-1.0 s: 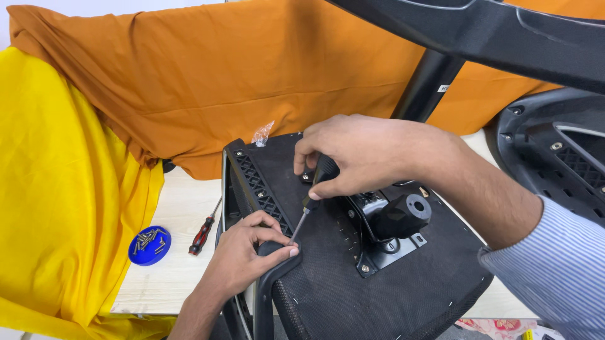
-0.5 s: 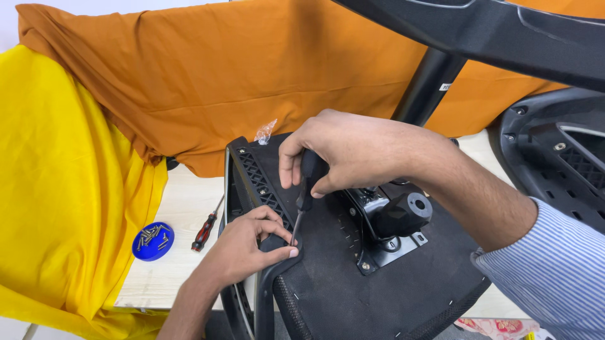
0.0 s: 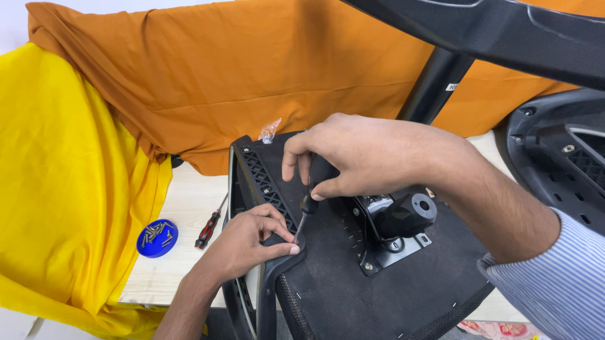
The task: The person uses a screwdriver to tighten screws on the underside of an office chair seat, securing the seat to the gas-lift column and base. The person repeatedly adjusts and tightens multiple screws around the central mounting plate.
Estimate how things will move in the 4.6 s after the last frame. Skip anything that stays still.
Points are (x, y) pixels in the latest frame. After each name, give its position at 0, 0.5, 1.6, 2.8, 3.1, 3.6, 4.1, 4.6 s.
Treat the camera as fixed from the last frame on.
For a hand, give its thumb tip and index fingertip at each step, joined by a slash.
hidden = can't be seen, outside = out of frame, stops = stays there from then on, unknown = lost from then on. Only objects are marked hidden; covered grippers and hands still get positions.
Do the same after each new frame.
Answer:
black-handled screwdriver: (311, 199) (316, 191) (315, 190) (313, 192) (303, 206) (300, 201) (300, 195) (288, 180)
left hand: (297, 253)/(293, 245) (297, 248)/(295, 236) (300, 248)/(288, 239) (292, 253)/(286, 245) (294, 250)/(283, 240) stops
right hand: (315, 199)/(294, 180) (310, 173)/(320, 167) (327, 194)/(300, 171) (309, 204)/(309, 176) (297, 197)/(282, 165) (283, 176)/(299, 144) (306, 203)/(285, 163) (280, 193)/(262, 142)

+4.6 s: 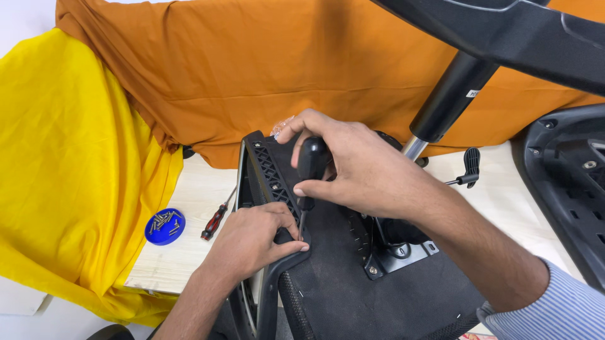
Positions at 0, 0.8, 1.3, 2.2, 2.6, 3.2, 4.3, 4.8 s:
black-handled screwdriver: (308, 179) (312, 181) (293, 188) (310, 179) (309, 176) (300, 181) (292, 191) (321, 179)
left hand: (306, 250)/(295, 237) (305, 248)/(294, 240) (298, 248)/(290, 236) (303, 246)/(288, 242) (299, 248)/(295, 237) (300, 248)/(286, 239) (293, 245)/(294, 238) (295, 245)/(297, 241)
right hand: (300, 193)/(285, 141) (304, 198)/(297, 176) (300, 207)/(281, 184) (308, 191)/(297, 158) (306, 189)/(296, 150) (299, 205)/(296, 183) (285, 217)/(289, 208) (308, 196)/(302, 178)

